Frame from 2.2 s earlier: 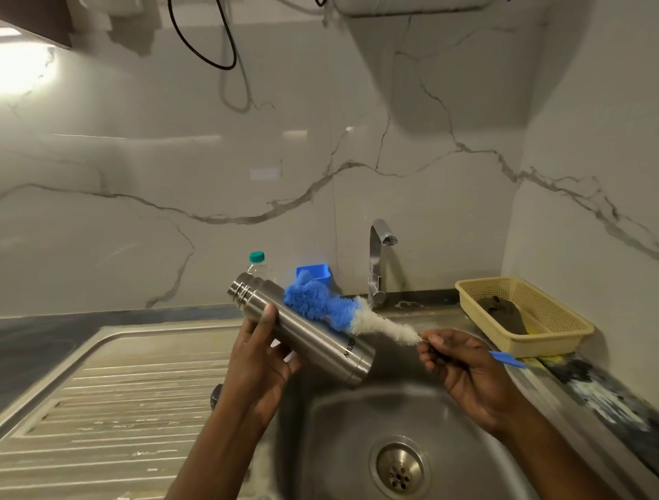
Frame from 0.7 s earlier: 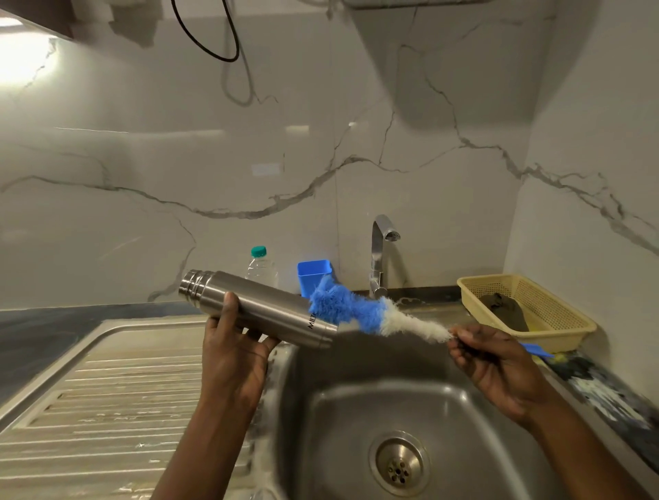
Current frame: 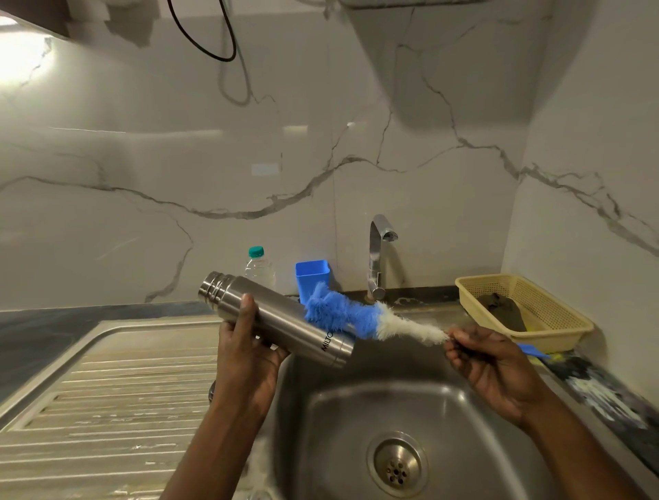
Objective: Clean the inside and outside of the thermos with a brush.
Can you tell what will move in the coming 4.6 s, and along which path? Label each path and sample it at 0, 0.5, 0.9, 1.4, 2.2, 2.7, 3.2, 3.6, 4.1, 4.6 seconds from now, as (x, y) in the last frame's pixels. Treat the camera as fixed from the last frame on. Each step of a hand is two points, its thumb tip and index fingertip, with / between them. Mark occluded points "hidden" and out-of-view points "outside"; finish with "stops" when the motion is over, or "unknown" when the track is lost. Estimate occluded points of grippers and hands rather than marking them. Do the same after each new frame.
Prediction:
stainless steel thermos: (278, 320) (317, 337) (321, 344) (323, 349) (326, 362) (329, 357) (334, 355) (330, 356) (291, 325) (267, 312)
blue and white bottle brush: (404, 328) (389, 321) (385, 315) (387, 309) (379, 313) (379, 311) (376, 312) (379, 311) (392, 324) (401, 328)
left hand: (252, 302)/(256, 298) (286, 309)/(293, 302) (292, 309)/(297, 307) (294, 311)/(301, 306) (302, 318)/(306, 311) (302, 317)/(308, 310) (309, 327)/(309, 312) (304, 323)/(305, 314) (261, 308)/(268, 299) (236, 301)/(244, 294)
right hand: (456, 339)/(447, 337) (441, 338)/(428, 334) (437, 334)/(424, 329) (437, 331)/(424, 324) (433, 332)/(419, 324) (426, 335)/(412, 327) (425, 332)/(412, 326) (428, 332)/(415, 325) (445, 336)/(433, 330) (452, 339)/(443, 337)

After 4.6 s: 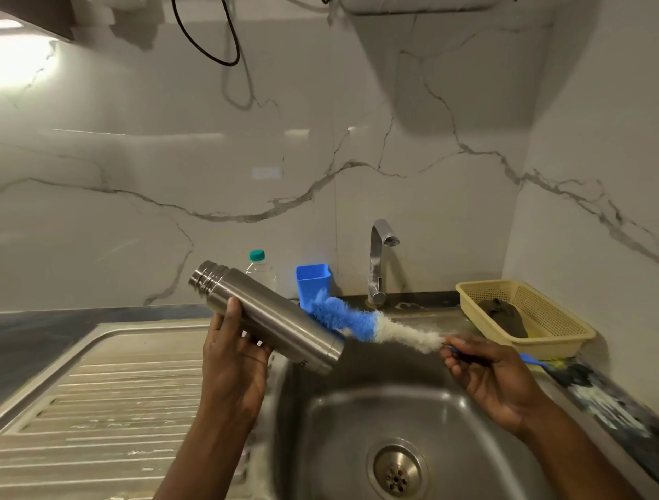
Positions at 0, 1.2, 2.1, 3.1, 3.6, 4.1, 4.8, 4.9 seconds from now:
stainless steel thermos: (268, 316) (272, 327) (299, 341) (317, 358) (323, 366) (309, 347) (290, 329) (300, 333)
blue and white bottle brush: (403, 334) (391, 333) (386, 326) (387, 311) (388, 312) (385, 315) (386, 328) (376, 325)
left hand: (236, 305)/(244, 297) (240, 310)/(248, 308) (281, 317)/(276, 305) (299, 322)/(304, 311) (309, 325)/(310, 316) (297, 322)/(286, 305) (266, 311)/(271, 305) (272, 312)/(276, 306)
right hand: (454, 346)/(445, 343) (446, 346)/(436, 344) (445, 340)/(432, 335) (434, 335)/(422, 327) (434, 335)/(419, 327) (433, 337)/(419, 330) (441, 344)/(427, 338) (432, 344)/(416, 338)

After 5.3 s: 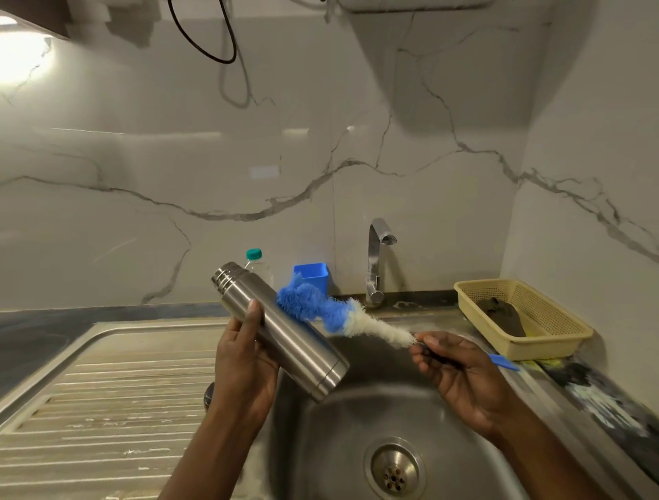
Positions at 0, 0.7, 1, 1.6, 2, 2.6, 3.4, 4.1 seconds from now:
stainless steel thermos: (281, 331) (248, 324) (234, 322) (268, 331) (284, 338) (300, 345) (308, 352) (298, 340)
blue and white bottle brush: (376, 328) (396, 339) (401, 339) (376, 332) (373, 329) (379, 318) (382, 313) (377, 321)
left hand: (257, 307)/(261, 301) (224, 304)/(234, 303) (209, 304)/(219, 304) (240, 310)/(250, 309) (268, 311)/(264, 307) (284, 319)/(286, 312) (300, 324)/(299, 315) (273, 313)/(282, 311)
right hand: (431, 345)/(415, 340) (450, 351)/(437, 346) (456, 347)/(442, 344) (433, 347)/(418, 343) (429, 345)/(412, 338) (430, 337)/(419, 331) (428, 335)/(415, 328) (425, 340)/(410, 333)

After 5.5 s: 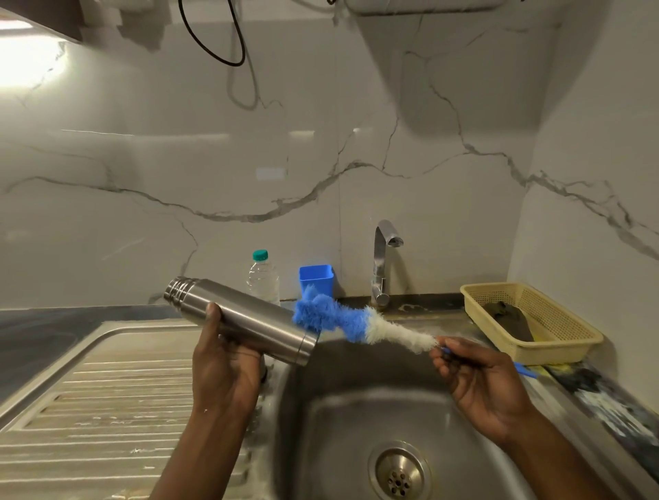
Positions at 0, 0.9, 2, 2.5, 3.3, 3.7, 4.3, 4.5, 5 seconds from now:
stainless steel thermos: (243, 320) (242, 312) (248, 314) (257, 316) (236, 317) (231, 314) (262, 316) (266, 318) (257, 317)
blue and white bottle brush: (394, 333) (407, 326) (403, 325) (398, 330) (403, 328) (396, 330) (412, 325) (405, 327) (430, 286)
left hand: (221, 305)/(237, 300) (241, 308)/(225, 296) (252, 308)/(232, 294) (257, 311)/(241, 296) (235, 309)/(225, 300) (228, 308)/(223, 301) (259, 313)/(245, 297) (262, 316)/(250, 299) (260, 312)/(237, 298)
right hand: (446, 348)/(434, 343) (446, 338)/(432, 334) (441, 334)/(422, 331) (437, 340)/(419, 344) (444, 337)/(427, 343) (436, 342)/(419, 347) (450, 335)/(432, 339) (441, 339)/(422, 344) (458, 289)/(442, 296)

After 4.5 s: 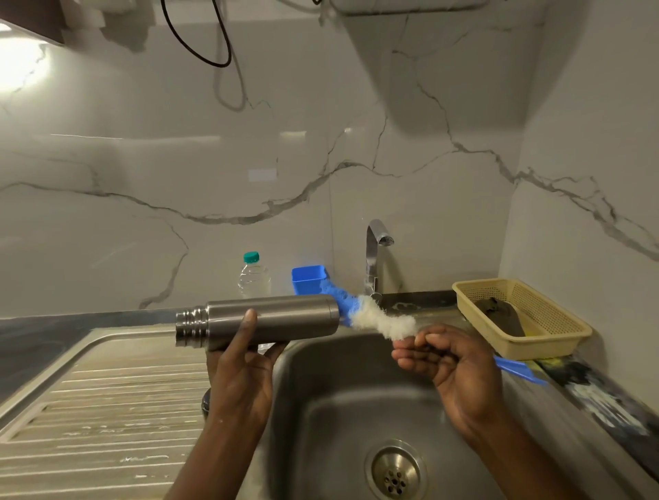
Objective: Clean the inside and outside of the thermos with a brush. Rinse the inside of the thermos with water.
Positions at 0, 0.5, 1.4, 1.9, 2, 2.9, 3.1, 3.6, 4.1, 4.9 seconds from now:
stainless steel thermos: (257, 321) (248, 320) (257, 323) (259, 323) (260, 323) (364, 342) (386, 348) (398, 344) (397, 351) (386, 360)
blue and white bottle brush: (397, 326) (421, 284) (308, 238) (312, 245) (313, 245) (319, 247) stops
left hand: (253, 319)/(241, 301) (250, 314)/(227, 301) (259, 317)/(234, 303) (261, 318)/(237, 306) (261, 318)/(236, 306) (373, 328)/(357, 307) (366, 291)/(367, 303) (376, 284)/(379, 277) (362, 280)/(365, 284) (377, 290)/(384, 305)
right hand: (433, 337)/(414, 342) (448, 286)/(432, 294) (311, 217)/(307, 221) (307, 227)/(314, 228) (312, 219)/(318, 221) (353, 365)/(364, 324) (370, 360)/(386, 328) (381, 350)/(402, 328) (380, 353)/(398, 334) (374, 360)/(387, 336)

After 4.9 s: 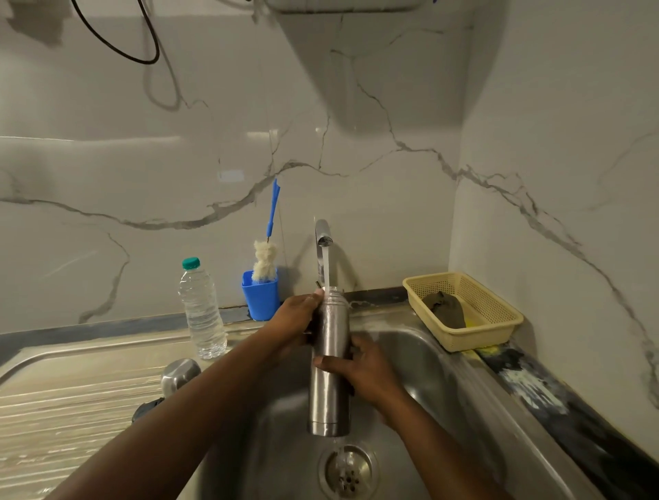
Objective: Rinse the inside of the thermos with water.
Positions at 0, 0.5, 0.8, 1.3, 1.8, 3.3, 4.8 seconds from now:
stainless steel thermos: (331, 361) (331, 360) (328, 368) (333, 355) (313, 309) (334, 362) (338, 363)
left hand: (322, 290)/(330, 305) (321, 285)/(329, 304) (339, 295)/(334, 309) (338, 309)/(330, 308) (296, 277)/(275, 276) (320, 286)/(330, 305) (288, 324)/(298, 325)
right hand: (316, 362)/(331, 337) (317, 359)/(329, 336) (319, 362)/(327, 341) (319, 344)/(329, 322) (333, 354)/(338, 341) (315, 367)/(338, 328) (316, 373)/(341, 327)

